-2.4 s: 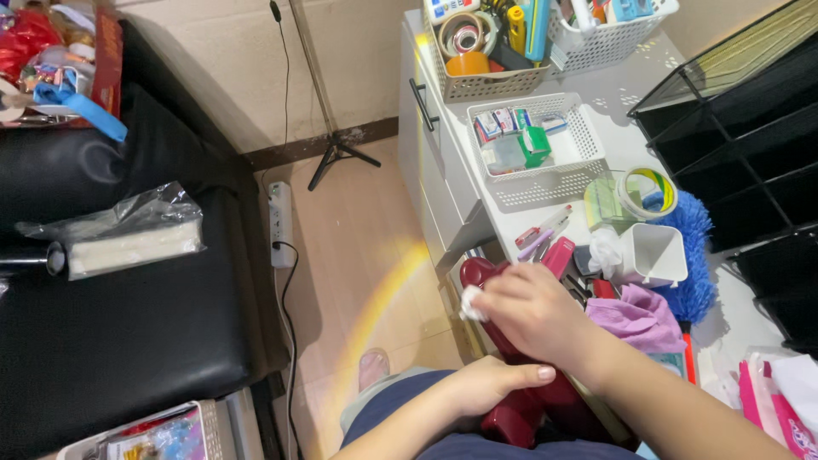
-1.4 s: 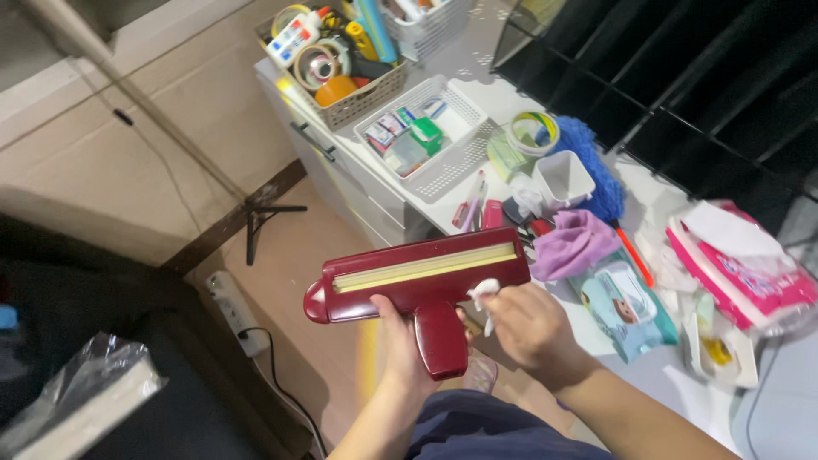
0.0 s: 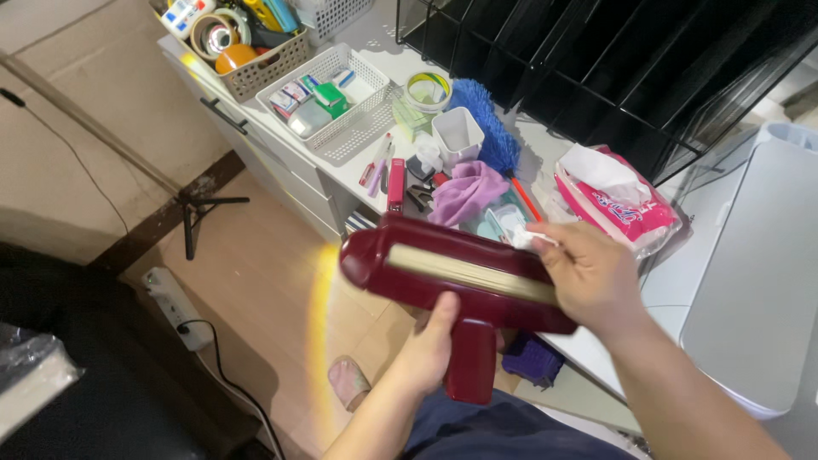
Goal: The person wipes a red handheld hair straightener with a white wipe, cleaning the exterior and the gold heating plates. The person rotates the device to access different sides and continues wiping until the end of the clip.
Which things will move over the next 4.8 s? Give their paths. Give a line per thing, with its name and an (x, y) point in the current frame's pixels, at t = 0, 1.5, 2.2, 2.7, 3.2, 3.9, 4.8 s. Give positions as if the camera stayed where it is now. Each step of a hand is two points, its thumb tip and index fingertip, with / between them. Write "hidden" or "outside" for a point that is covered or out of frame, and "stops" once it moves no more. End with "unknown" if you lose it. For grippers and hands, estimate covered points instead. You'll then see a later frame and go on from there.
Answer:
dark red handheld device with gold plates: (460, 277) (362, 311) (371, 307) (341, 235) (369, 234) (339, 231) (372, 321)
crumpled white wipe: (527, 238) (484, 258) (523, 239) (466, 345) (484, 322) (484, 336) (365, 294)
left hand: (449, 298)/(492, 329) (396, 373)/(420, 357) (345, 301)/(310, 255) (320, 269)/(238, 250) (315, 264)/(273, 221) (290, 260)/(271, 210) (336, 331)/(333, 297)
right hand: (540, 250)/(532, 235) (512, 285)/(481, 291) (529, 227)/(527, 213) (453, 318)/(449, 319) (468, 344)/(461, 316) (448, 390)/(461, 351) (376, 328)/(383, 320)

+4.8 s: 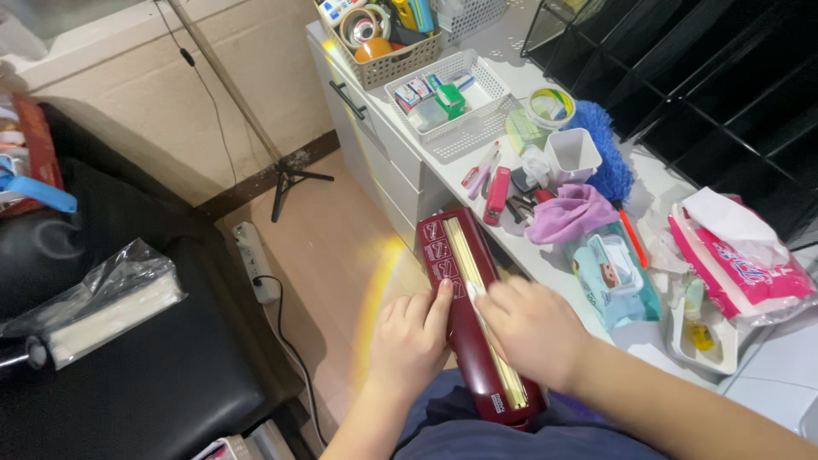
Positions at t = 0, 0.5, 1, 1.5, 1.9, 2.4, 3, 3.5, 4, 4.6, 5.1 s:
dark red handheld device with gold plates: (481, 319) (470, 308) (484, 308) (482, 320) (480, 303) (491, 304) (435, 283) (479, 274) (451, 248) (448, 226) (472, 263)
crumpled white wipe: (474, 293) (501, 369) (483, 230) (488, 304) (530, 375) (502, 240) (484, 353) (555, 270) (552, 308) (549, 353) (610, 267)
left hand: (443, 321)/(448, 289) (429, 311)/(438, 285) (446, 305)/(459, 280) (442, 315)/(458, 290) (445, 305)/(454, 281) (444, 310)/(461, 287) (413, 300)/(416, 285) (478, 315)/(461, 274) (442, 289)/(399, 241) (424, 280)/(398, 240) (431, 291)/(423, 241)
right hand: (480, 327)/(488, 321) (515, 393)/(508, 390) (505, 253)/(489, 242) (501, 345)/(496, 327) (543, 374)/(530, 384) (523, 259)/(504, 241) (504, 390)/(487, 367) (584, 261)/(574, 265) (523, 294)/(537, 294) (556, 295)/(520, 303) (641, 259)/(637, 252)

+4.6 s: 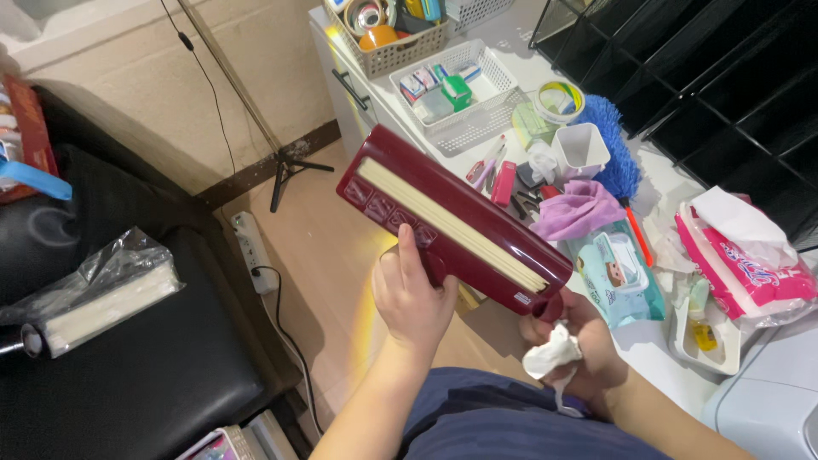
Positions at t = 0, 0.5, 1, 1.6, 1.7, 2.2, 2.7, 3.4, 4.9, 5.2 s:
dark red handheld device with gold plates: (454, 224) (479, 263) (510, 308) (503, 295) (521, 307) (488, 298) (441, 232) (473, 277) (533, 320) (530, 317)
crumpled white wipe: (553, 355) (619, 269) (493, 229) (515, 332) (515, 284) (514, 368) (557, 387) (646, 366) (530, 300) (539, 368)
left hand: (428, 279)/(403, 238) (435, 290)/(430, 240) (460, 327)/(482, 275) (463, 302)/(487, 274) (475, 310)/(502, 282) (453, 308)/(453, 267) (409, 284)/(375, 241) (425, 306)/(423, 249) (481, 328)/(500, 284) (484, 325)/(499, 275)
right hand: (562, 297)/(525, 304) (652, 262)/(648, 255) (501, 247)/(506, 240) (521, 345)/(524, 344) (517, 294)/(520, 293) (521, 366)/(530, 377) (543, 353)/(520, 337) (623, 391)/(607, 386) (528, 324)/(539, 324) (544, 384)/(551, 388)

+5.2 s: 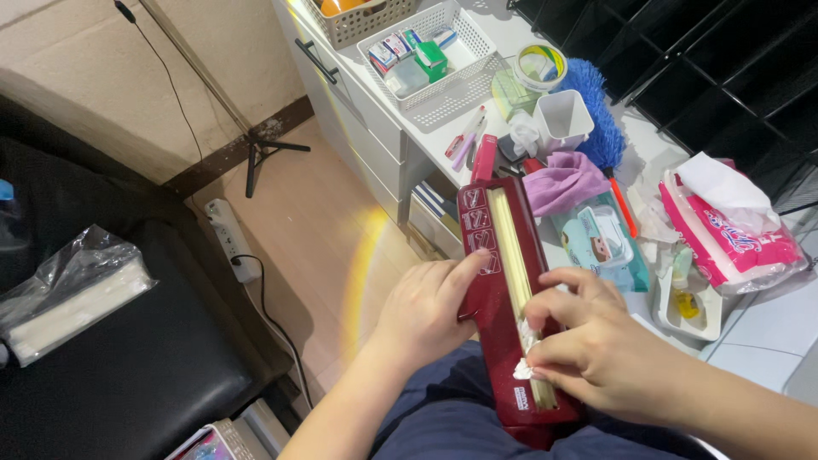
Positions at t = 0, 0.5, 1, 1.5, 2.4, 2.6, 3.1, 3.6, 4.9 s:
dark red handheld device with gold plates: (515, 304) (518, 307) (523, 296) (530, 319) (530, 313) (520, 316) (486, 291) (496, 302) (480, 317)
crumpled white wipe: (525, 358) (526, 373) (529, 343) (535, 352) (522, 199) (508, 219) (565, 287) (503, 321) (456, 262)
left hand: (468, 314)/(481, 263) (473, 314)/(486, 267) (482, 305)/(487, 260) (487, 322)/(502, 268) (488, 309)/(530, 281) (482, 317)/(518, 285) (443, 308)/(454, 259) (445, 348)/(450, 254) (400, 244)/(440, 243)
right hand: (531, 374)/(538, 378) (531, 378)/(544, 377) (543, 368)/(550, 363) (544, 374)/(560, 382) (523, 218)/(533, 221) (517, 242)/(518, 235) (577, 287)/(549, 274) (506, 334)/(498, 328) (476, 273)/(458, 261)

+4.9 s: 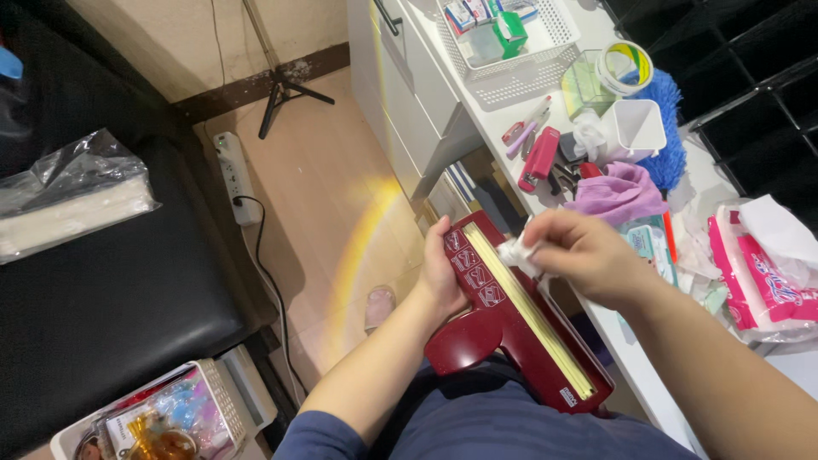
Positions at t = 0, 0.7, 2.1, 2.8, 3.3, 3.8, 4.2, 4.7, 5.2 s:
dark red handheld device with gold plates: (521, 314) (515, 319) (516, 334) (502, 326) (520, 335) (508, 330) (507, 332) (516, 332) (521, 332)
crumpled white wipe: (518, 253) (467, 233) hidden (571, 402) (513, 314) (560, 398) (566, 374) (577, 387) (563, 376)
left hand: (453, 222)/(493, 229) (448, 230)/(474, 231) (441, 237)/(469, 218) (426, 252)/(480, 249) (444, 251)/(494, 239) (430, 255)/(478, 247) (430, 254)/(484, 252) (438, 256)/(494, 255) (453, 254)/(496, 249)
right hand: (536, 270)/(521, 253) (472, 241)/(468, 234) (475, 249)/(478, 252) (578, 402)/(569, 410) (520, 314)/(507, 314) (577, 387)/(573, 390) (580, 396)/(567, 389) (592, 396)/(571, 386) (572, 381)/(570, 385)

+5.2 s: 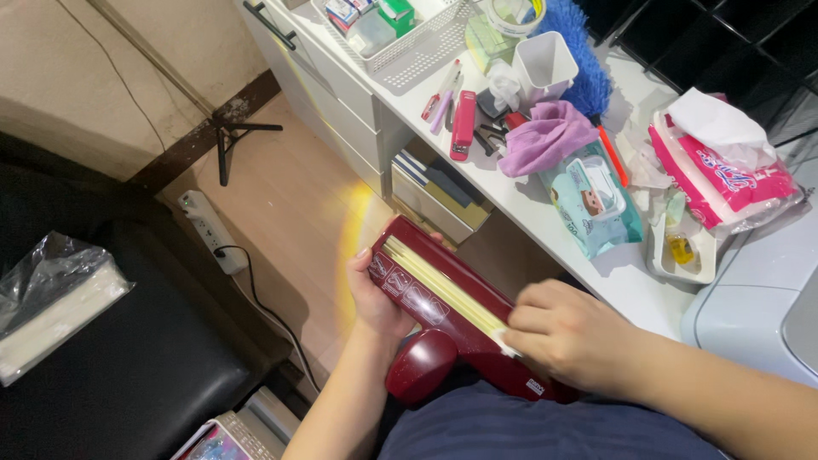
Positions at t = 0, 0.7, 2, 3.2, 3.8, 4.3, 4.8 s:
dark red handheld device with gold plates: (460, 310) (464, 303) (457, 319) (470, 323) (427, 298) (431, 314) (409, 313)
crumpled white wipe: (505, 342) (501, 332) (474, 316) hidden (495, 325) (519, 332) (611, 294)
left hand: (372, 256)/(416, 237) (381, 249)/(409, 221) (368, 277)/(395, 237) (385, 278)/(413, 241) (325, 277)/(350, 235) (285, 277)/(370, 235) (243, 307)/(286, 240)
right hand: (511, 346)/(516, 348) (501, 336)/(509, 335) (480, 332)/(469, 320) (496, 343)/(481, 339) (504, 320)/(501, 333) (549, 339)/(527, 339) (606, 281)/(618, 300)

